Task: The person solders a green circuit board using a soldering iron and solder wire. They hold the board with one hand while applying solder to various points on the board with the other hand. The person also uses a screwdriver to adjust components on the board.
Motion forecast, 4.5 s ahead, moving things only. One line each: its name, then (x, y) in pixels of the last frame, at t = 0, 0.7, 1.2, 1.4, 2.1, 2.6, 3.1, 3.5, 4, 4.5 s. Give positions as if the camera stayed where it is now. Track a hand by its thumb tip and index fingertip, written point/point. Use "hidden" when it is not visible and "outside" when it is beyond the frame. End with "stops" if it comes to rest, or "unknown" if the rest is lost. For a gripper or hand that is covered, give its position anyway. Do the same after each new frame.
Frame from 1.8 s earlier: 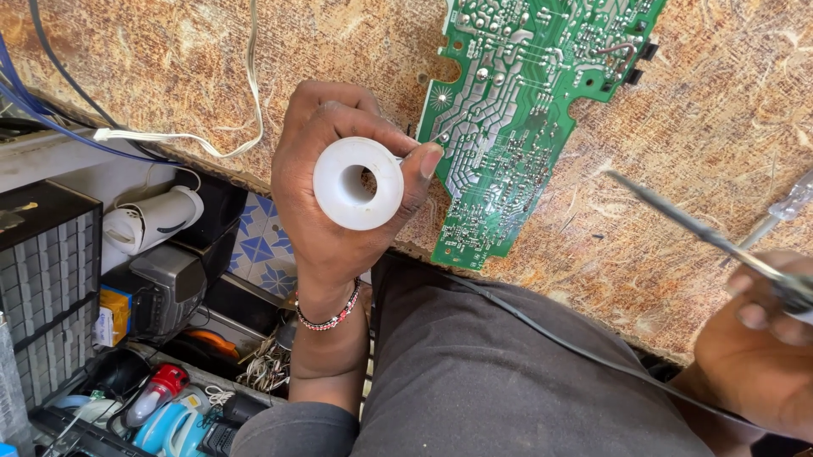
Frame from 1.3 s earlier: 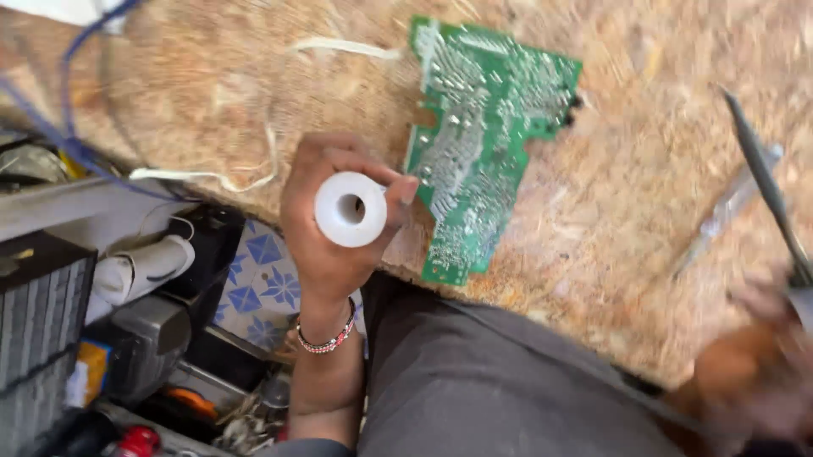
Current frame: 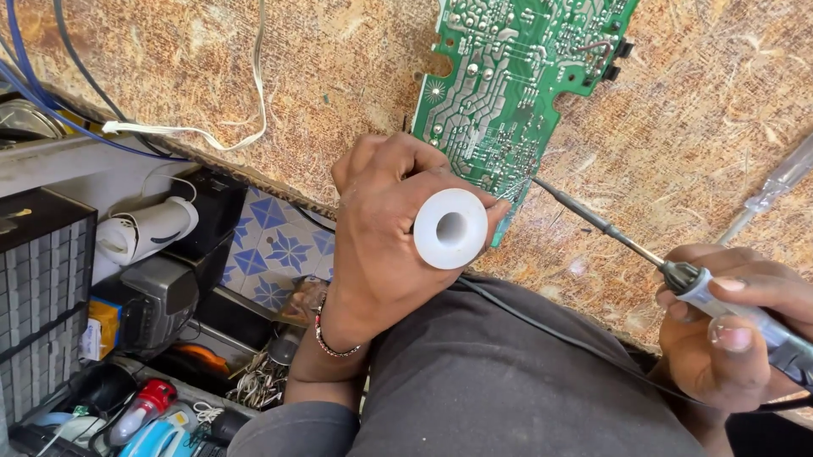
white solder wire spool: (450, 228) (455, 225) (455, 225) (458, 228) (438, 227) (379, 222) (426, 236) (449, 238) (456, 239) (460, 238)
soldering iron: (676, 273) (667, 284) (663, 293) (676, 283) (712, 297) (740, 283) (699, 281) (682, 281) stops
left hand: (507, 217)/(487, 205) (511, 209)/(487, 204) (508, 205)/(491, 199) (509, 207)/(490, 199) (500, 210)/(477, 197) (450, 191)/(431, 186) (483, 225)/(470, 203) (497, 231)/(487, 209) (491, 234)/(489, 208) (489, 233)/(492, 211)
right hand: (733, 322)/(718, 291) (711, 338)/(703, 311) (706, 347)/(690, 322) (727, 348)/(704, 311) (768, 371)/(747, 336) (797, 380)/(765, 314) (749, 318)/(752, 326) (756, 331)/(755, 301) (738, 328)/(755, 301) (697, 306)/(755, 301)

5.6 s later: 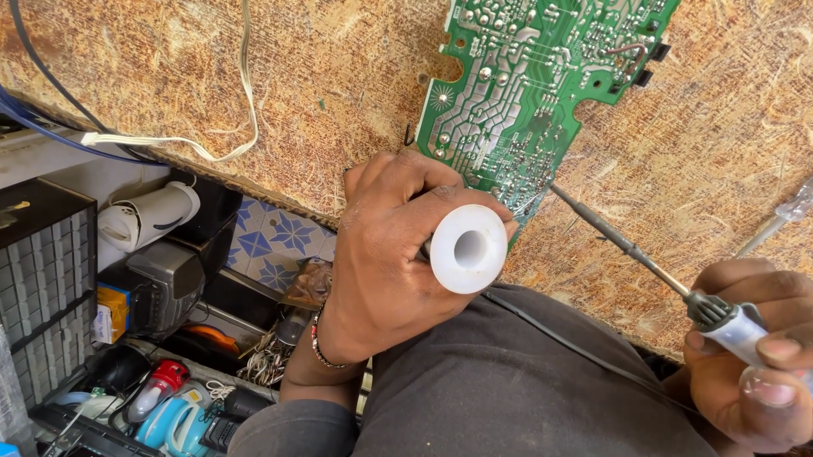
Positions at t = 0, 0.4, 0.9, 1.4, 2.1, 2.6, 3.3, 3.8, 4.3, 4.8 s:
white solder wire spool: (469, 249) (465, 248) (454, 247) (433, 243) (428, 243) stops
soldering iron: (699, 305) (694, 309) (712, 292) (711, 298) (699, 311) (697, 312) (710, 313) (696, 323) (684, 321) (686, 320)
left hand: (509, 242)/(505, 219) (509, 242)/(505, 217) (511, 238)/(498, 215) (503, 240)/(485, 221) stops
right hand: (772, 372)/(762, 351) (718, 348)/(753, 361) (794, 347)/(763, 335) (794, 364)/(765, 342) (762, 397)/(739, 368) (765, 397)/(742, 369) (779, 393)/(749, 371) (755, 421)/(719, 370) (709, 395)/(697, 377) (722, 391)/(705, 373)

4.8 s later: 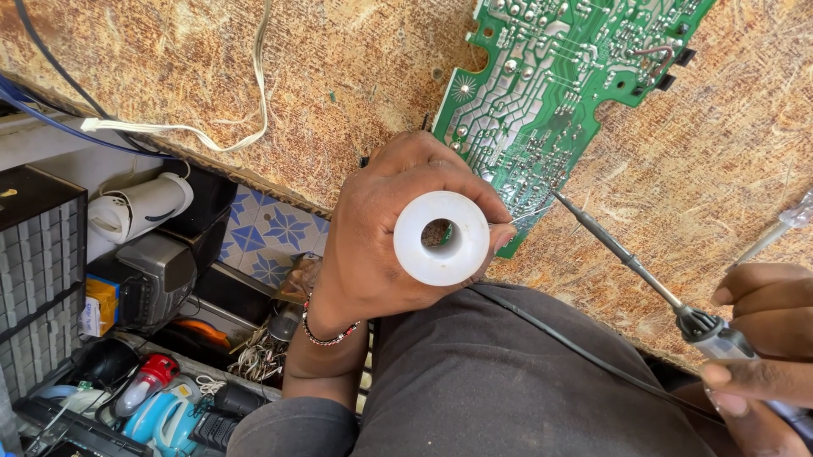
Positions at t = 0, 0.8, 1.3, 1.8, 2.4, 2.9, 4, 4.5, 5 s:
white solder wire spool: (441, 237) (444, 239) (444, 239) (446, 241) (472, 247) (473, 249) (474, 252) (470, 249) (466, 258)
soldering iron: (691, 320) (688, 317) (694, 320) (785, 340) (743, 304) (714, 304) (700, 320) (723, 367) (737, 327)
left hand: (515, 238)/(496, 216) (516, 237)/(499, 217) (514, 237)/(498, 219) (514, 236)/(499, 218) (524, 237)/(523, 213) (519, 239)/(521, 210) stops
right hand: (726, 391)/(710, 373) (705, 394)/(704, 372) (729, 392)/(708, 371) (767, 318)/(763, 327) (796, 382)/(785, 312) (779, 361)/(776, 330) (743, 366)/(757, 348) (756, 399)/(748, 342) (777, 391)/(767, 357)

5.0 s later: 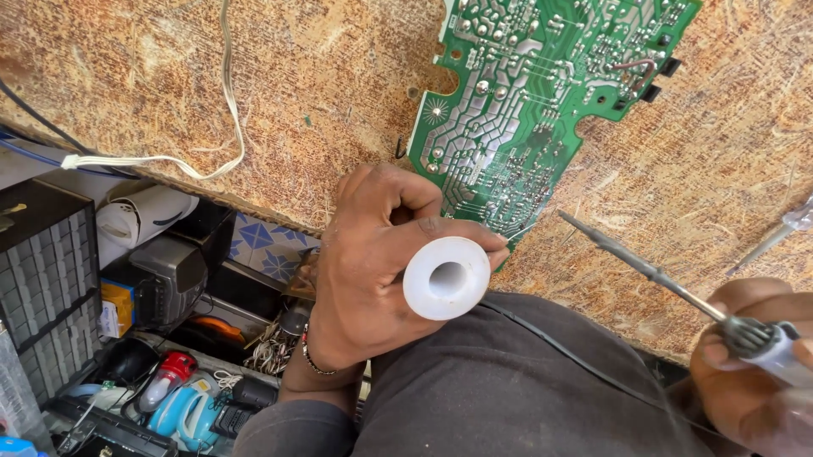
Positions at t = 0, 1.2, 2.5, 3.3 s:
soldering iron: (737, 330) (707, 322) (714, 330) (698, 326)
right hand: (777, 396)/(767, 362) (777, 390)/(763, 347) (734, 369)/(764, 382) (778, 395)/(750, 353)

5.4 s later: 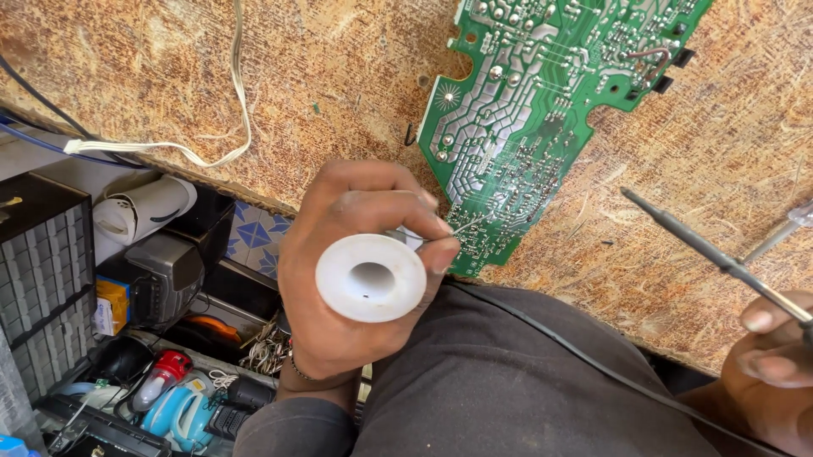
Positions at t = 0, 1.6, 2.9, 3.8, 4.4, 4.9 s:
white solder wire spool: (371, 278) (467, 280) (417, 282) (385, 275) (451, 276) (453, 282)
soldering iron: (785, 305) (688, 347) (718, 333) (755, 336) (726, 342) (693, 346)
left hand: (450, 242)/(440, 228) (506, 269)/(510, 231) (473, 249)/(466, 225) (454, 253)/(425, 234) (470, 259)/(488, 243) (489, 272)/(490, 244)
right hand: (808, 382)/(764, 354) (725, 399)/(745, 407) (809, 422)/(781, 349) outside/(771, 353) (810, 432)/(764, 367) (765, 428)/(747, 388)

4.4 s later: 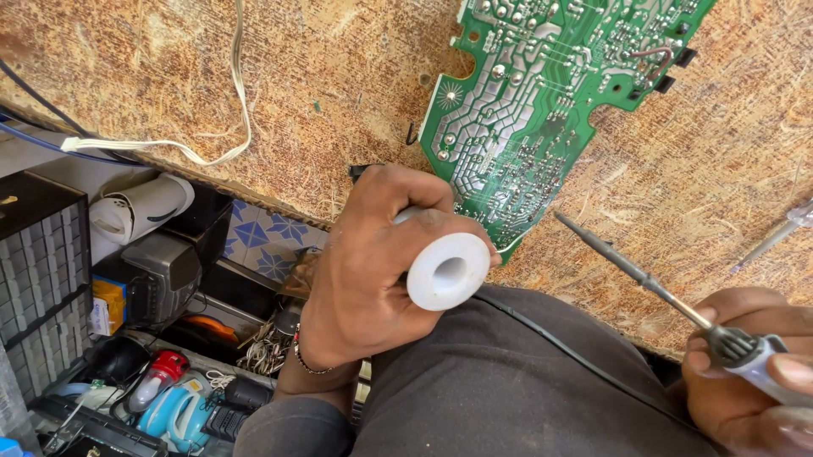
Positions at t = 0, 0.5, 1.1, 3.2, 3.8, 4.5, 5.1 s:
green circuit board: (546, 96) (546, 96) (546, 96) hidden (505, 123) (647, 165) (729, 252)
white solder wire spool: (448, 272) (451, 278) (380, 271) (341, 172) stops
soldering iron: (722, 339) (689, 342) (734, 311) hidden (382, 258) (448, 313) (526, 349)
clear-handled screwdriver: (798, 217) (798, 217) (798, 217) outside outside outside outside
left hand: (467, 256)/(485, 240) (486, 269)/(488, 240) (462, 262)/(421, 241) unknown
right hand: (805, 427)/(759, 363) (760, 424)/(742, 384) outside/(797, 331) (803, 207)/(789, 217) outside outside outside

